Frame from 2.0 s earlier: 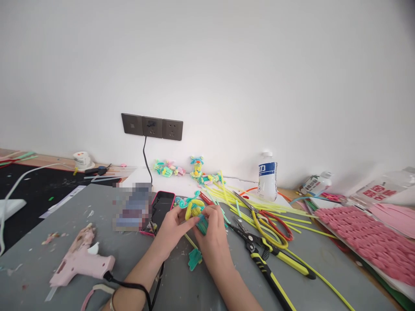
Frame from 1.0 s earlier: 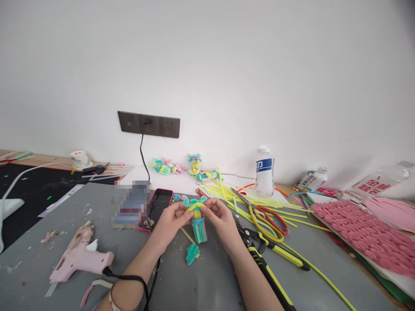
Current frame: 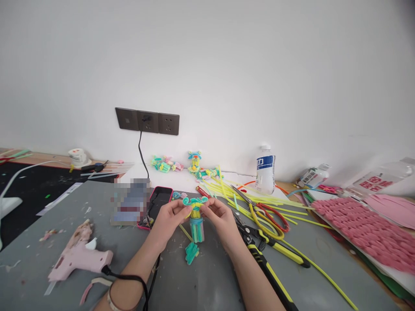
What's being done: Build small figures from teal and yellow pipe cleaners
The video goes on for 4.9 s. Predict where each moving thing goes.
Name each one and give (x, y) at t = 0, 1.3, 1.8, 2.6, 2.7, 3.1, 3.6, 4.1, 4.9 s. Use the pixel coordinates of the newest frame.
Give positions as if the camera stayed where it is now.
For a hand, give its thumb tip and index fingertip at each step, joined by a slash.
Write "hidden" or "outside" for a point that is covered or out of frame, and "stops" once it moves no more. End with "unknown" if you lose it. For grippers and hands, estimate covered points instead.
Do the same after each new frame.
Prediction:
teal and yellow pipe cleaner figure: (196, 219) (196, 221) (196, 222) (196, 223) (196, 222) (195, 216) (202, 213) (200, 210) (198, 217)
right hand: (202, 205)/(205, 210) (201, 206)/(205, 213) (200, 207)/(205, 214) (200, 207)/(205, 213) (201, 207)/(206, 212) (197, 210)/(202, 205) (194, 211)/(198, 205) (191, 214)/(197, 206) (200, 206)/(198, 216)

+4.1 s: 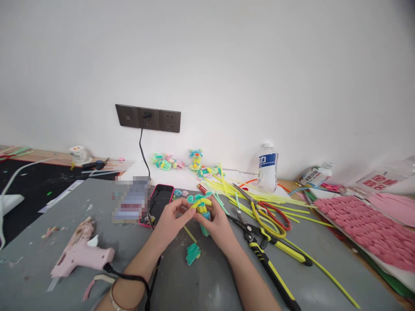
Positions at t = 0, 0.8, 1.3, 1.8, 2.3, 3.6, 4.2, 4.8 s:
teal and yellow pipe cleaner figure: (202, 208) (200, 214) (200, 215) (200, 212) (199, 203) (207, 222) stops
left hand: (198, 208)/(192, 213) (197, 207)/(188, 213) (200, 211)/(192, 208) (204, 223)/(194, 204) (199, 213)/(190, 206) (199, 220)/(202, 218) stops
right hand: (193, 212)/(199, 204) (202, 204)/(200, 213) (201, 204)/(199, 215) (200, 206)/(207, 197) (231, 226)/(237, 226) (261, 258)/(265, 265) (259, 259)/(267, 267) (259, 260)/(264, 258)

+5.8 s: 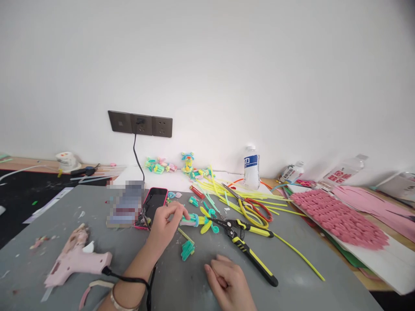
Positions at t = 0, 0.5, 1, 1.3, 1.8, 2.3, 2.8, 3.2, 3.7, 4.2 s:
long yellow pipe cleaner: hidden hidden hidden hidden hidden (217, 182) (215, 176) (197, 204) (223, 204) (221, 204)
left hand: (184, 205)/(185, 222) (184, 205)/(181, 210) (184, 206)/(183, 211) (182, 202)/(181, 207) (182, 199)/(180, 204) (182, 198)/(180, 205) (180, 198)/(181, 203) (190, 207)/(191, 199) (186, 205)/(191, 203) (184, 205)/(184, 187)
right hand: (208, 264)/(225, 287) (206, 265)/(223, 288) (222, 257)/(239, 278) (241, 198)/(242, 208) (254, 198)/(252, 200) (229, 188)/(227, 188) (211, 175)/(206, 175) (199, 202)/(196, 208) (274, 198)/(269, 199) (260, 200)/(253, 201)

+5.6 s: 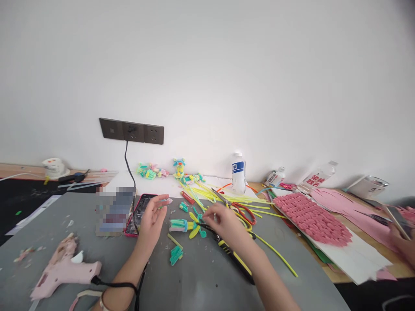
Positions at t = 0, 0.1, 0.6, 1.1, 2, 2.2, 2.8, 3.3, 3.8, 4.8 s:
short pale yellow pipe cleaner piece: (175, 241) (175, 241) (174, 242) (181, 216) (181, 208) (180, 210) (181, 209) (179, 210) (183, 214) (178, 210)
left hand: (166, 205)/(166, 198) (166, 205)/(167, 199) (170, 208)/(172, 205) (177, 214)/(179, 215) (176, 215)/(175, 219) (178, 218)/(177, 220) (176, 214)/(175, 215) (172, 210)/(173, 215) (180, 220)/(181, 224) (177, 214)/(174, 219)
right hand: (207, 217)/(203, 221) (193, 232)/(189, 238) (187, 237)/(183, 243) (186, 219)/(186, 224) (185, 202)/(184, 206) (185, 203)/(184, 207) (190, 203)/(189, 206) (185, 207)/(183, 209) (183, 209)/(182, 213) (184, 206)/(183, 207)

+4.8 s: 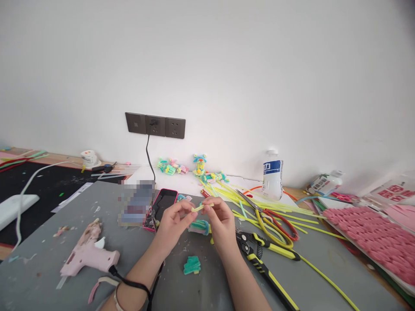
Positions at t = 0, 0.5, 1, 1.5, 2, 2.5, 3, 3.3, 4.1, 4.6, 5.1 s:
left hand: (198, 212)/(194, 218) (194, 207)/(194, 213) (205, 219)/(200, 229) (190, 204)/(189, 208) (203, 214)/(199, 224) (192, 204)/(192, 223) (192, 204)/(189, 216) (194, 207)/(189, 217) (196, 208)/(193, 212) (199, 212)/(197, 220) (195, 208)/(194, 213)
right hand: (206, 204)/(204, 205) (208, 203)/(205, 207) (206, 205)/(204, 209) (199, 209)/(200, 211) (206, 205)/(204, 208) (212, 202)/(208, 204) (210, 202)/(206, 203) (209, 203)/(205, 204) (203, 208)/(204, 207) stops

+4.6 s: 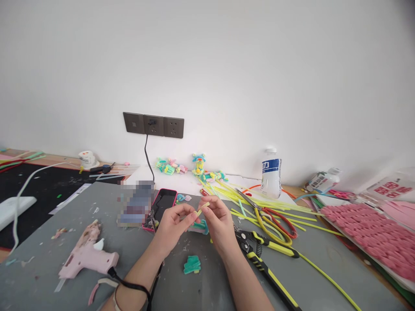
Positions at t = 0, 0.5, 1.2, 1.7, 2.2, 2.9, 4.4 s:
short pale yellow pipe cleaner piece: (200, 210) (197, 207) (199, 209) (192, 208) (195, 210) (196, 210) (191, 208)
left hand: (199, 212)/(197, 220) (194, 208)/(194, 213) (198, 212)/(194, 220) (190, 205)/(189, 209) (196, 209)/(194, 218) (197, 211)/(196, 218) (190, 205)/(189, 208)
right hand: (203, 207)/(202, 204) (205, 205)/(208, 208) (203, 205)/(202, 206) (196, 211)/(198, 212) (199, 207)/(198, 209) (198, 209)/(196, 211) (195, 211)/(198, 213)

